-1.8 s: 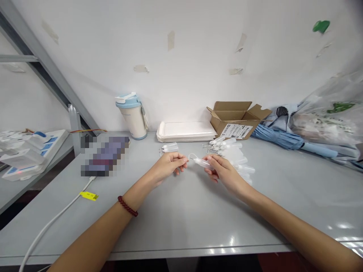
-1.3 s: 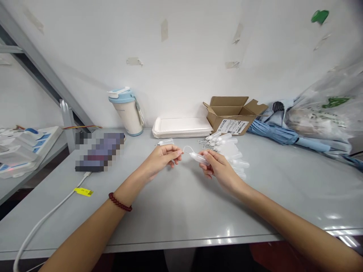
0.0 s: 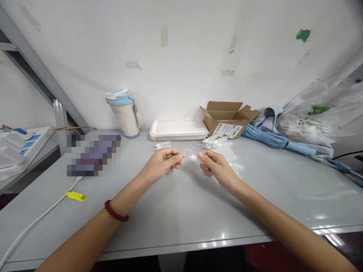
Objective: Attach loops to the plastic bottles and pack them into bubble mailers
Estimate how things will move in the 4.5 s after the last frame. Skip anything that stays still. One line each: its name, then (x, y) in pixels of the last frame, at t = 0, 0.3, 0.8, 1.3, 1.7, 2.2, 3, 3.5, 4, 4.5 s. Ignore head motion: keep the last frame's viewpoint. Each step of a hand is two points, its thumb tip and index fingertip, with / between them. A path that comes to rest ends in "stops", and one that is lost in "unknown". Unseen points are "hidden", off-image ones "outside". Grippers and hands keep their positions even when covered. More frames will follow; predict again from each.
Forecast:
small translucent plastic bottle with loop: (195, 158) (195, 158) (196, 157) (196, 157) (195, 160) (194, 161) (194, 162) (184, 159) (165, 153) (164, 149)
left hand: (184, 155)/(183, 161) (185, 155)/(183, 162) (186, 156)/(184, 162) (186, 156)/(184, 162) (186, 158)/(184, 164) (186, 160)/(184, 166) (189, 168)/(188, 169) (172, 161)/(171, 166) (155, 157)/(154, 161) (155, 151)/(153, 152)
right hand: (199, 153)/(201, 162) (199, 153)/(202, 162) (200, 152)/(205, 162) (201, 152)/(205, 163) (198, 154)/(202, 163) (197, 156)/(202, 166) (198, 155)/(203, 166) (196, 157)/(199, 157) (216, 146)/(210, 148) (221, 142)/(220, 145)

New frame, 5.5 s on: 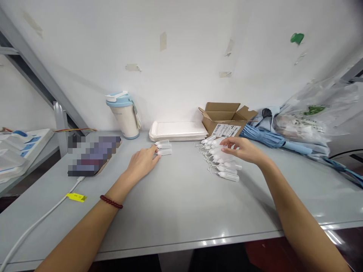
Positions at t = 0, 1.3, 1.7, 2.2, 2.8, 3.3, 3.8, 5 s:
small translucent plastic bottle with loop: (222, 147) (193, 154) (192, 156) (193, 155) (193, 155) (191, 157) (190, 160) (188, 162)
left hand: (160, 155)/(158, 153) (179, 157)/(176, 164) (179, 156)/(177, 163) (179, 156)/(177, 164) (180, 156)/(176, 164) (180, 157)/(177, 165) (180, 159)/(174, 167) (178, 156)/(172, 165)
right hand: (222, 149)/(221, 147) (202, 154)/(200, 152) (200, 156)/(199, 153) (202, 156)/(200, 153) (203, 156)/(200, 153) (201, 159)/(199, 155) (197, 163)/(197, 161) (195, 166)/(199, 164)

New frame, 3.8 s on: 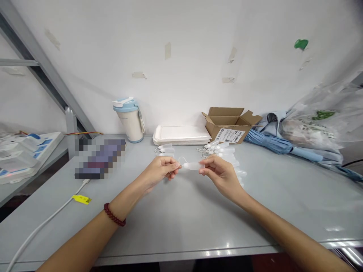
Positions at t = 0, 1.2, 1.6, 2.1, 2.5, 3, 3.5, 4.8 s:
right hand: (200, 169)/(200, 166) (197, 171)/(202, 169) (199, 169)/(204, 167) (199, 170)/(204, 169) (198, 173)/(205, 172) (200, 170)/(206, 169) (198, 170)/(204, 169) (200, 167)/(204, 167)

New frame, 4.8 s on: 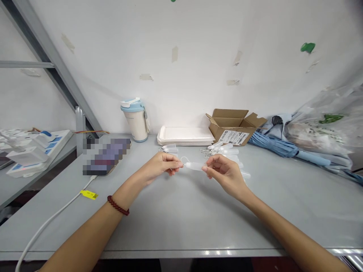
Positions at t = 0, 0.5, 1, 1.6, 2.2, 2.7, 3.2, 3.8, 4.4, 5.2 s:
small translucent plastic bottle with loop: (194, 165) (175, 160) (171, 160) stops
small translucent plastic bottle with loop: hidden hidden hidden (231, 160) (231, 161) (214, 158) (202, 163) (201, 166) (200, 166) (201, 173)
left hand: (184, 165)/(180, 170) (169, 161)/(164, 166) (161, 161)/(159, 158) (172, 161)/(175, 156) (169, 156)/(171, 149) (185, 166)/(188, 159) (189, 172)/(191, 174) (190, 169)/(190, 173) (190, 170)/(189, 176) (192, 179)/(191, 184)
right hand: (204, 167)/(208, 167) (225, 152)/(220, 154) (232, 154)/(224, 154) (231, 162)/(224, 159) (226, 164)/(222, 159) (213, 159)/(213, 155) (207, 159)/(206, 162) (206, 161)/(205, 164) (204, 164)/(203, 167) (203, 168)/(202, 175)

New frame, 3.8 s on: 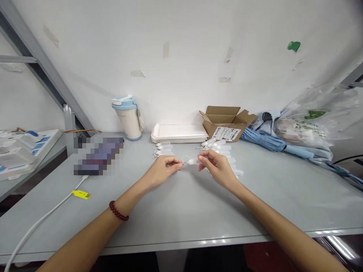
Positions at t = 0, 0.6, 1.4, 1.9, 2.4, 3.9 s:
small translucent plastic bottle with loop: (194, 162) (193, 162) (194, 169) (193, 170) (192, 167) (192, 165)
left hand: (183, 166)/(183, 169) (183, 166)/(183, 172) (186, 174)/(185, 180) (185, 175)/(183, 180) (186, 171)/(184, 176) (184, 172)/(186, 170)
right hand: (199, 157)/(198, 160) (197, 160)/(196, 163) (196, 164)/(196, 170) (195, 165)/(194, 170) (196, 163)/(193, 167) (195, 162)/(195, 168)

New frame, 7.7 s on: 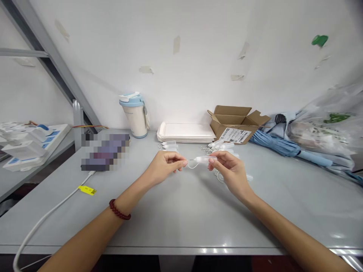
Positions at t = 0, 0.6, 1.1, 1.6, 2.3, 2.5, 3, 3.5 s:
small translucent plastic bottle with loop: (204, 159) (203, 161) (204, 162) (203, 162) (204, 162) (204, 162) (202, 166) (200, 169)
left hand: (189, 162)/(188, 166) (190, 164)/(188, 168) (191, 164)/(189, 168) (191, 165)/(190, 169) (191, 165)/(189, 168) (191, 166)/(189, 170) (190, 171)/(191, 175) (189, 173)/(192, 177)
right hand: (211, 160)/(212, 158) (210, 160)/(210, 159) (212, 160)/(211, 159) (212, 160)/(211, 159) (212, 160)/(211, 159) (212, 160)/(212, 160) (207, 166)/(207, 165) (205, 168)/(205, 167)

